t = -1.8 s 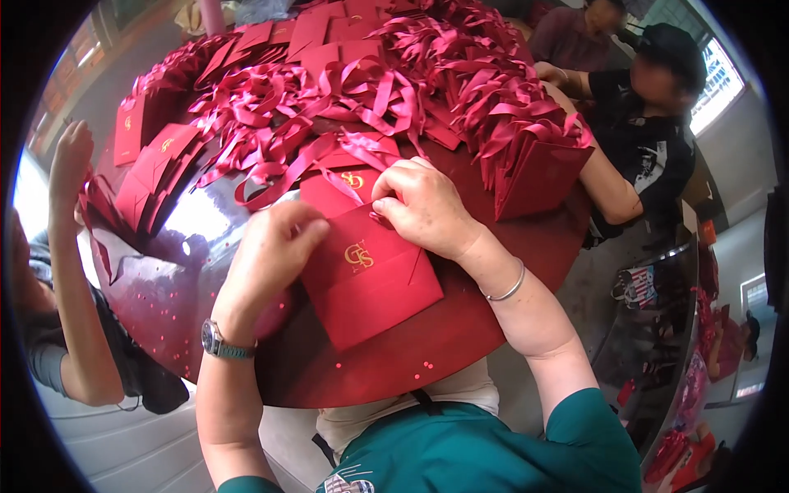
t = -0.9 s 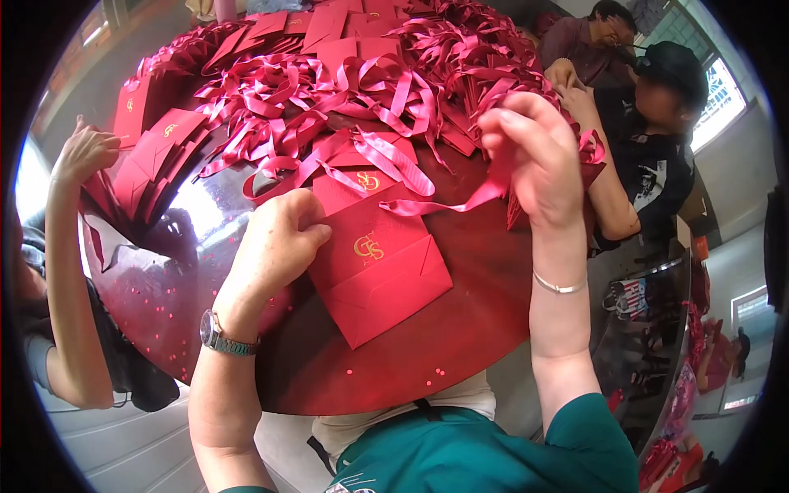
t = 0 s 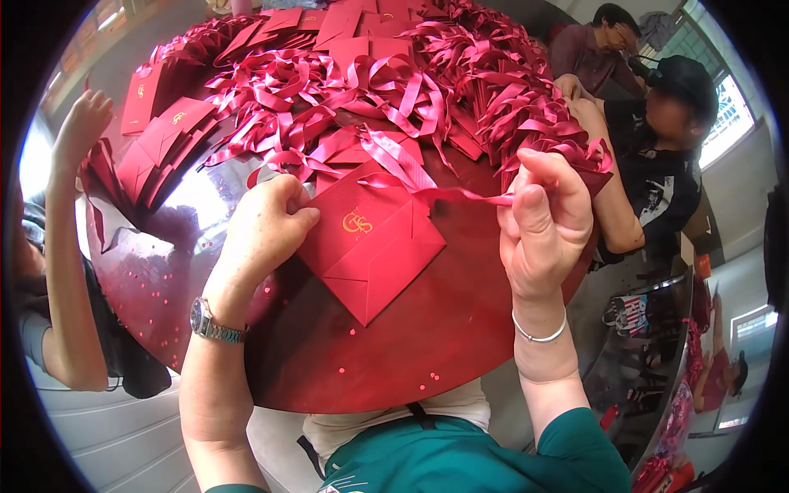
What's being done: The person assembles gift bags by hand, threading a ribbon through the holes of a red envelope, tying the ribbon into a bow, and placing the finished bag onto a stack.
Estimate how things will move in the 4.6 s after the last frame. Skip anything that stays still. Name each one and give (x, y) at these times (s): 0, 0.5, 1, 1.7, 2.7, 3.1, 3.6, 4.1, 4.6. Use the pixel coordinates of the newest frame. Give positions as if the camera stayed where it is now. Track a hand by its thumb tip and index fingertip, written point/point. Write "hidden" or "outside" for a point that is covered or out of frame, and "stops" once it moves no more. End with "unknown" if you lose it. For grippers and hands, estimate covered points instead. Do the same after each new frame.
red paper gift bag with gold logo: (374, 249) (379, 252) (384, 268) (388, 273) (389, 295) (395, 254) (388, 262) (392, 268) (384, 295)
pink satin ribbon: (450, 195) (406, 199) (370, 251) (371, 239) (366, 226) (364, 221) (410, 198) (379, 227) (375, 267)
right hand: (522, 187)/(512, 164) (414, 225)/(422, 194) (382, 235)/(372, 221) (383, 242)/(377, 228) (349, 244)/(351, 240) (373, 224)/(370, 219) (366, 233)/(368, 232) (383, 207)/(376, 193) (373, 254)/(374, 247)

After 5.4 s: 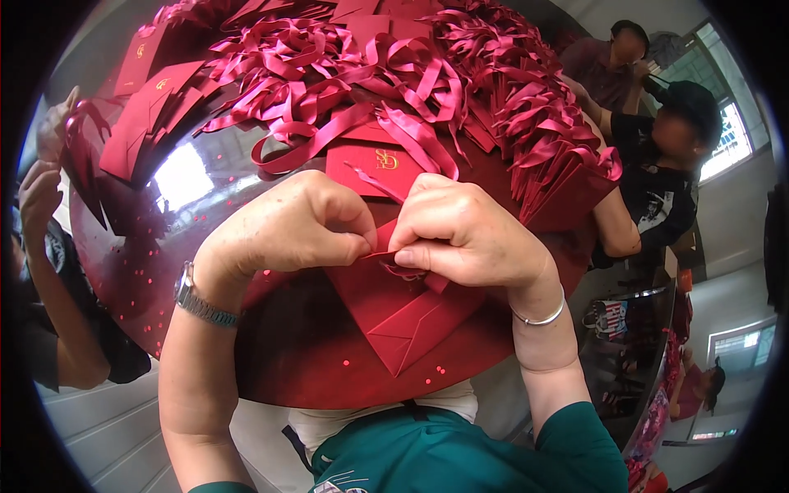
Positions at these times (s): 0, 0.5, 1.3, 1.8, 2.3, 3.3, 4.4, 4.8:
red paper gift bag with gold logo: (402, 293) (419, 294) (419, 292) (399, 277) (401, 276) (395, 268) (411, 281) (395, 286)
pink satin ribbon: (404, 270) (345, 216) (313, 185) (296, 180) (381, 228) (364, 232) (295, 201) (280, 218)
left hand: (353, 249)/(357, 246) (280, 152)/(286, 142) (367, 250)/(393, 219) (350, 222)/(368, 215) (346, 219)/(353, 219) (334, 209)/(344, 196) (394, 232)/(388, 212) (392, 227)/(391, 218)
right hand: (402, 260)/(402, 253) (414, 240)/(404, 233) (415, 244)/(411, 230) (393, 231)/(406, 235) (389, 233)/(395, 240) (380, 231)/(371, 211) (391, 188)/(399, 189) (404, 162)/(410, 162)

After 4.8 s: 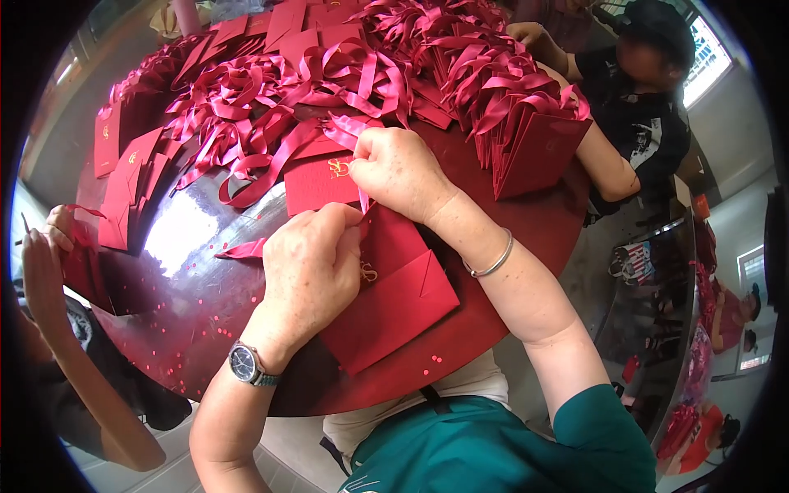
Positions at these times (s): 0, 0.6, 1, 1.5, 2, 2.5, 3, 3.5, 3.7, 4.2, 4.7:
red paper gift bag with gold logo: (375, 286) (365, 301) (364, 327) (356, 295) (352, 299) (371, 299) (368, 298) (377, 148) (472, 77) (368, 220) (382, 249)
pink satin ribbon: (253, 250) (245, 255) (250, 277) (329, 247) (328, 204) (350, 258) (346, 249) (344, 102) (455, 4) (310, 226) (281, 207)
pink satin ribbon: (268, 176) (268, 176) (268, 176) (268, 176) (268, 176) (268, 176) (268, 176) (268, 176) (268, 176) (266, 165) (328, 177)
left hand: (351, 231)/(349, 223) (358, 242)/(356, 224) (371, 260)/(367, 247) (316, 246)/(329, 218) (308, 242)/(326, 209) (316, 257)/(352, 223) (313, 253)/(351, 222) (235, 183)/(238, 139) (296, 205)/(292, 181) (243, 194)/(238, 192) (360, 237)/(357, 239)
right hand: (356, 165)/(364, 163) (342, 187)/(348, 192) (343, 204)/(347, 207) (337, 214)/(339, 204) (341, 268)/(341, 262) (349, 204)/(359, 215) (351, 171)/(349, 188) (412, 140)/(415, 99) (470, 78)/(478, 46) (340, 290)/(328, 234) (355, 161)/(335, 150)

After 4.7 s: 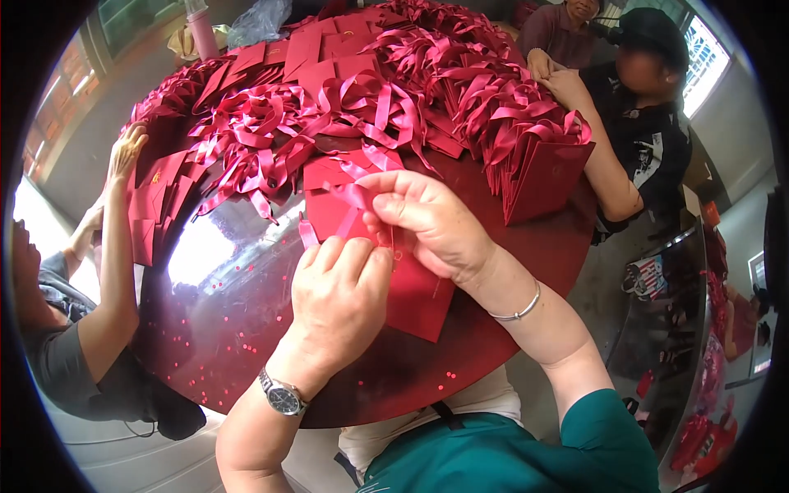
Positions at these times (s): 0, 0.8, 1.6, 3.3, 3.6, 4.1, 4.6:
red paper gift bag with gold logo: (401, 274) (400, 275) (384, 298) (399, 301) (389, 311) (381, 308) (397, 279)
pink satin ribbon: (351, 207) (504, 198) (456, 201) (478, 205) (465, 211) (335, 233) (392, 225)
left hand: (381, 262)/(378, 264) (368, 241)/(348, 227) (352, 256)/(349, 240) (347, 258)/(359, 254) (346, 259)/(356, 254) (281, 222)/(285, 217) (335, 261)/(331, 241)
right hand: (376, 193)/(357, 182) (558, 135)/(555, 121) (376, 242)/(378, 238) (369, 254)/(359, 238) (366, 251)/(366, 247) (378, 245)/(380, 234) (391, 218)/(388, 200)

